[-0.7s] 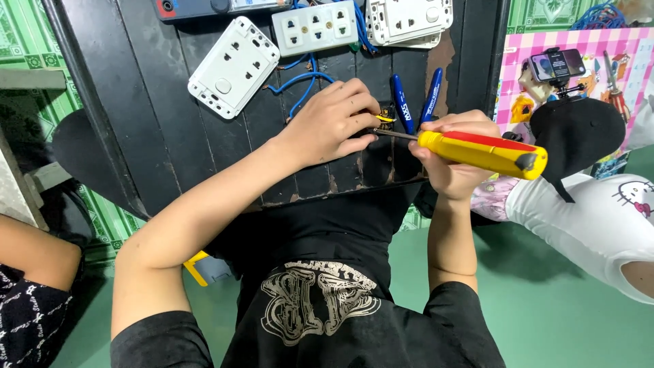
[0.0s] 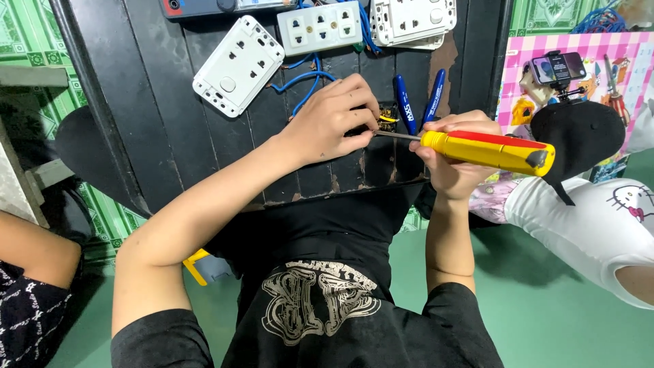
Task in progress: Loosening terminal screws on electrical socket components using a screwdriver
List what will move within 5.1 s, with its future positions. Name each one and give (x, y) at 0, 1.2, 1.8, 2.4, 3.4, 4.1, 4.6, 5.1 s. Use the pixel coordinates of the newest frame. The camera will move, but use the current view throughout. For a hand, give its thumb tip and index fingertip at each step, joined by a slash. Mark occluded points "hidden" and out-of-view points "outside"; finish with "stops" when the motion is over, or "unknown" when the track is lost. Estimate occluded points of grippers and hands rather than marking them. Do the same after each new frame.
yellow and red screwdriver: (470, 149) (465, 160) (461, 152) (461, 142) (435, 124) (469, 156) (442, 162) (434, 156)
left hand: (375, 125)/(367, 130) (375, 129)/(369, 127) (379, 132)/(371, 123) (379, 132)/(370, 123) (378, 130)/(379, 118) (372, 126)/(376, 123) (373, 132)/(382, 126) (374, 130)/(381, 126)
right hand: (422, 143)/(452, 127) (414, 142)/(455, 140) (417, 137)/(454, 131) (417, 131)/(450, 126) (393, 127)/(421, 110) (420, 145)/(459, 136) (399, 150)/(430, 142) (393, 148)/(425, 135)

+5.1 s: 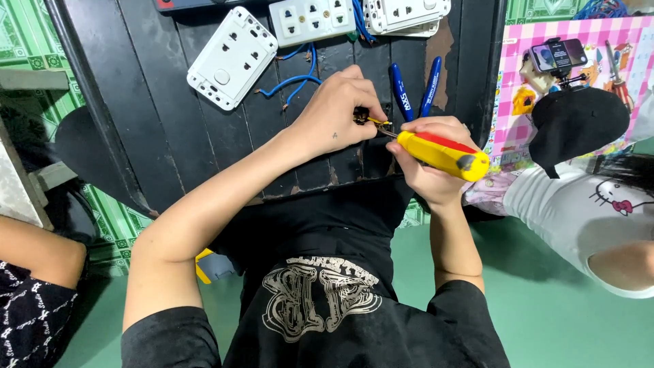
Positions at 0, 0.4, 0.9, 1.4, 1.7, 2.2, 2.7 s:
yellow and red screwdriver: (431, 150) (414, 159) (431, 143) (422, 143) (425, 144) (420, 143) (424, 148)
right hand: (390, 143)/(422, 129) (389, 161)/(394, 138) (389, 143)/(414, 110) (402, 147)/(471, 124) (403, 156)/(453, 137) (438, 153)/(435, 162) (428, 178)/(444, 157)

